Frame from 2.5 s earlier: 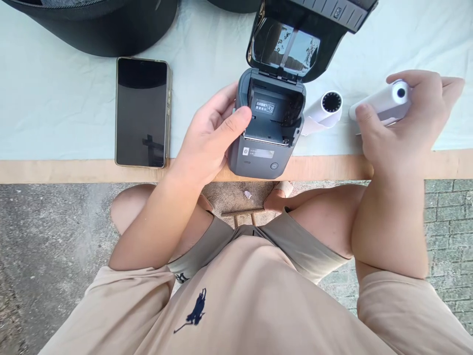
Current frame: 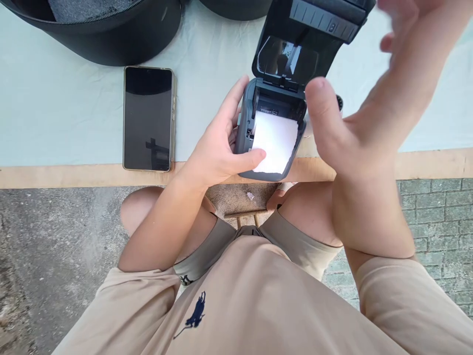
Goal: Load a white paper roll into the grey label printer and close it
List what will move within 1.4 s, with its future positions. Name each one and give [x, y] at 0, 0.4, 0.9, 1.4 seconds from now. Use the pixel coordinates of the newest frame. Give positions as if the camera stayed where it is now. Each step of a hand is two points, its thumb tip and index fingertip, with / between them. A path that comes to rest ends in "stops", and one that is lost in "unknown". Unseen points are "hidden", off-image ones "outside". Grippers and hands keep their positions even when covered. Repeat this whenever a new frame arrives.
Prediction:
white paper roll with narrow core: [275, 140] [267, 157] [262, 174] [270, 175]
left hand: [263, 156]/[253, 77] [263, 161]/[254, 80] [270, 144]/[266, 110] [229, 111]/[257, 63]

